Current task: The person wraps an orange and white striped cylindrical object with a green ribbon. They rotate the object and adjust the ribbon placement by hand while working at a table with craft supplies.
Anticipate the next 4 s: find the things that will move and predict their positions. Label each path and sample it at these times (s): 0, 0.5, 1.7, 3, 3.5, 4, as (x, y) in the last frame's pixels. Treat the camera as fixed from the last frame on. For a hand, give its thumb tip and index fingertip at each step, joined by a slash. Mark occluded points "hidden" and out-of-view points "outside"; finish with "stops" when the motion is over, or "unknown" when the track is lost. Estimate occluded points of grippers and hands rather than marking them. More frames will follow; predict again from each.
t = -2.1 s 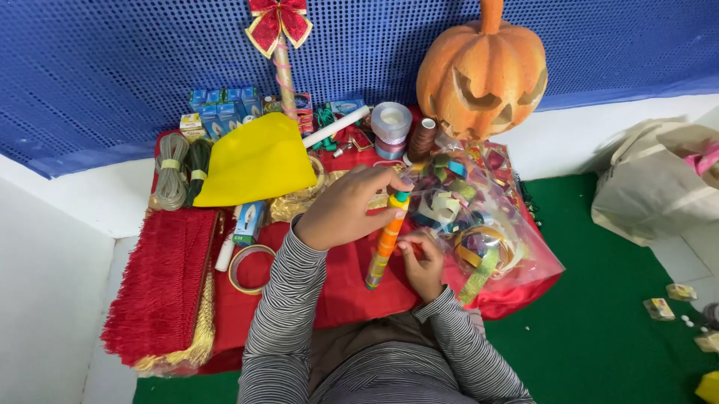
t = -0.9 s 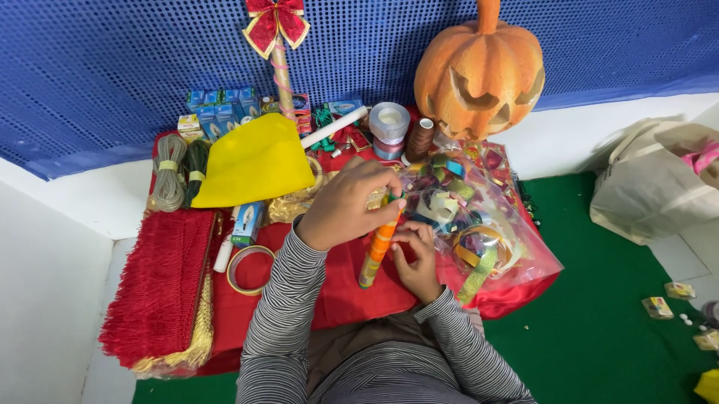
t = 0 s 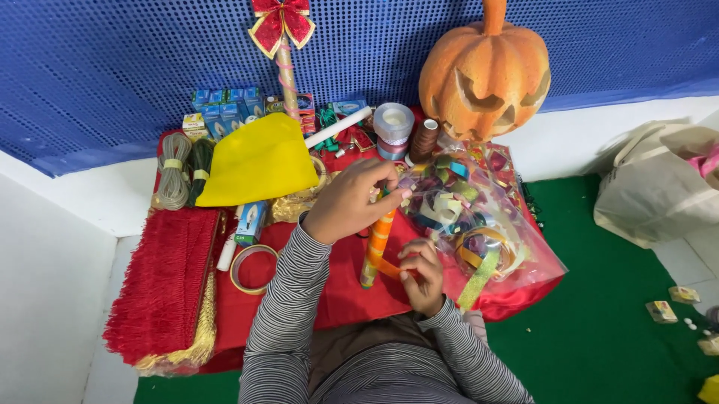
right hand: (401, 271)/(400, 271) (404, 277)/(404, 275) (403, 252)/(398, 249) (409, 255)/(396, 236) (405, 259)/(404, 258) (401, 250)/(397, 250)

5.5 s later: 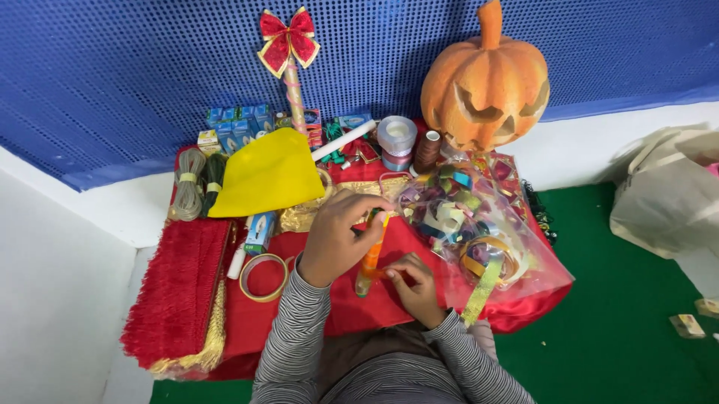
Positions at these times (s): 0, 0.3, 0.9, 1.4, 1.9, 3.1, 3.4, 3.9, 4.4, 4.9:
tube wrapped in orange ribbon: (373, 252) (366, 254) (363, 253) (357, 250) (359, 255) (361, 256) (361, 255) (368, 254) (360, 252) (361, 253)
left hand: (384, 216)/(390, 206) (367, 210)/(380, 209) (363, 205)/(375, 212) (355, 204)/(364, 210) (361, 215)/(369, 223) (378, 221)/(374, 218) (373, 219)/(368, 208) (373, 218)/(382, 217) (364, 210)/(377, 220) (379, 217)/(383, 227)
right hand: (388, 269)/(386, 269) (382, 271)/(379, 270) (383, 271)/(379, 269) (381, 271)/(379, 270) (381, 268)/(378, 266) (381, 261)/(378, 261) (378, 263)/(374, 264) (374, 269)/(371, 267) (370, 272)/(368, 268) (369, 274)/(368, 272)

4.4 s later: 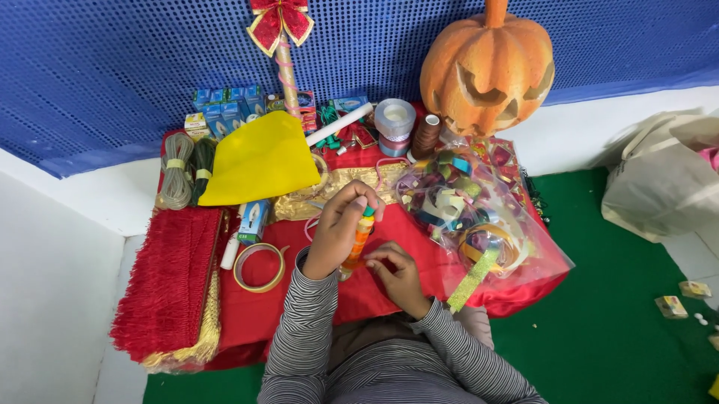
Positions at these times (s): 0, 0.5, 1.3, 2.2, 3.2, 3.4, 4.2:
tube wrapped in orange ribbon: (358, 241) (360, 242) (363, 243) (356, 231) (342, 227) (334, 226) (334, 227)
left hand: (362, 198)/(376, 208) (378, 205)/(382, 215) (387, 205)/(375, 194) (351, 184)/(364, 194) (349, 187)/(355, 179) (333, 184)/(339, 176) (327, 185)/(332, 175)
right hand: (367, 260)/(365, 256) (366, 262)/(365, 260) (365, 262)/(365, 260) (361, 262)/(359, 259) (359, 261)/(357, 258) (358, 261)/(356, 259) (360, 266)/(371, 276)

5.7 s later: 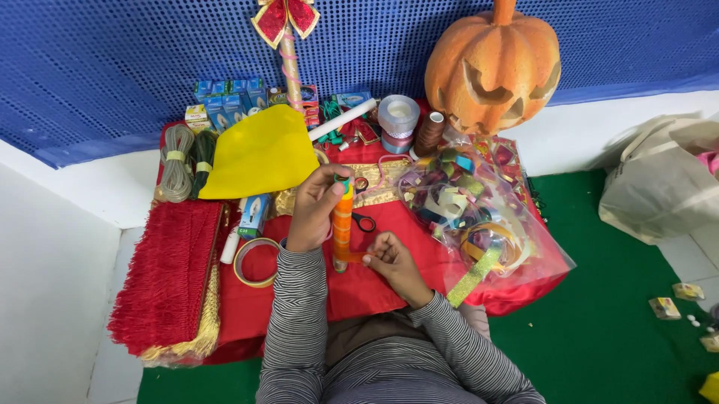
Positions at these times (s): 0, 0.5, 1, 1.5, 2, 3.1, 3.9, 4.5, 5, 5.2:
tube wrapped in orange ribbon: (342, 224) (338, 221) (342, 222) (341, 222) (342, 222) (333, 223) (322, 225) (351, 165) (350, 149) (347, 152)
left hand: (341, 185)/(348, 174) (334, 178)/(341, 167) (339, 178)/(348, 165) (338, 175)/(344, 161) (338, 177)/(347, 160) (325, 178)/(335, 167) (294, 161)/(303, 146) (328, 168)/(348, 173) (379, 194)/(372, 177) (379, 194)/(370, 179)
right hand: (364, 258)/(375, 249) (357, 262)/(356, 256) (363, 256)/(360, 250) (354, 277)/(351, 272) (366, 258)/(361, 253) (342, 249)/(340, 240) (340, 260)/(329, 252) (370, 208)/(365, 201) (381, 185)/(375, 177) (379, 187)/(377, 178)

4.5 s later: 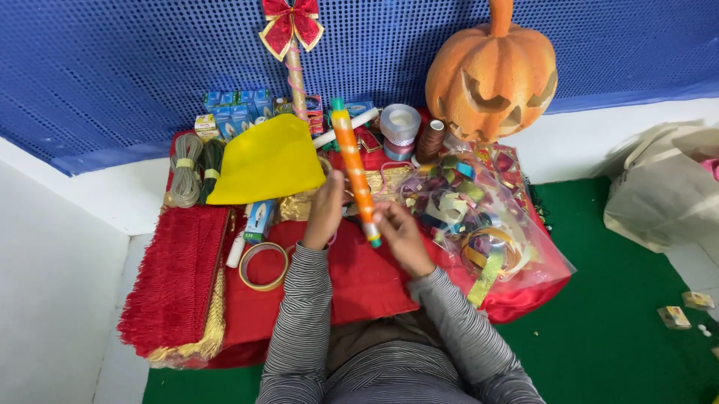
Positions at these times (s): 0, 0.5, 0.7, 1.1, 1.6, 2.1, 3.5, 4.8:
tube wrapped in orange ribbon: (355, 172) (354, 156) (352, 160) (353, 160) (349, 161) (350, 163) (344, 170) (340, 173)
left hand: (333, 175)/(352, 179) (382, 200)/(375, 183) (382, 200)/(374, 186) (383, 199)/(375, 186) (382, 196)/(374, 184) (381, 187)/(377, 191) (366, 174)/(364, 171) (366, 176)/(365, 177)
right hand: (374, 214)/(369, 207) (385, 191)/(379, 183) (383, 193)/(380, 184) (397, 186)/(384, 184) (386, 193)/(388, 187) (388, 194)/(390, 191) (401, 191)/(400, 190) (400, 186)/(402, 187)

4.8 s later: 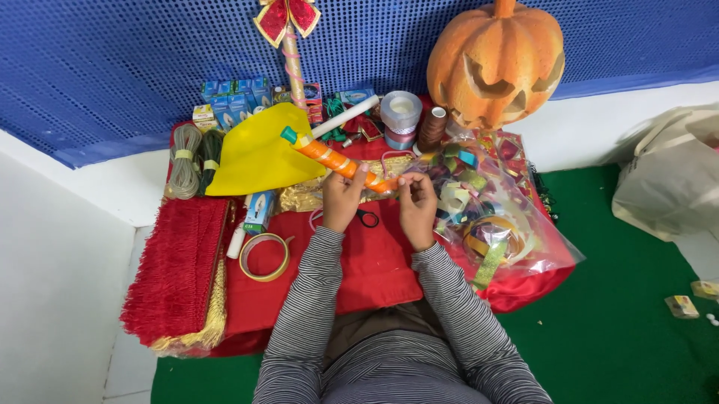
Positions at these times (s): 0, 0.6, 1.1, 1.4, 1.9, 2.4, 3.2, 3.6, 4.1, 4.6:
tube wrapped in orange ribbon: (340, 164) (344, 169) (342, 169) (342, 165) (348, 156) (348, 159) (345, 162) (346, 163) (309, 167) (296, 169)
left hand: (367, 166)/(366, 168) (372, 172)/(374, 170) (369, 174)/(372, 169) (366, 173)/(364, 159) (392, 188)/(383, 179) (386, 188)/(379, 181) (393, 191)/(389, 181) (394, 192)/(389, 180) (347, 167)/(351, 171) (329, 158)/(330, 160)
right hand: (402, 177)/(404, 177) (401, 176)/(399, 176) (395, 180)/(394, 181) (395, 181)/(394, 179) (404, 180)/(403, 179) (418, 176)/(406, 175) (396, 181)/(408, 179) (400, 180)/(409, 180) (403, 178)/(406, 173) (388, 188)/(389, 182)

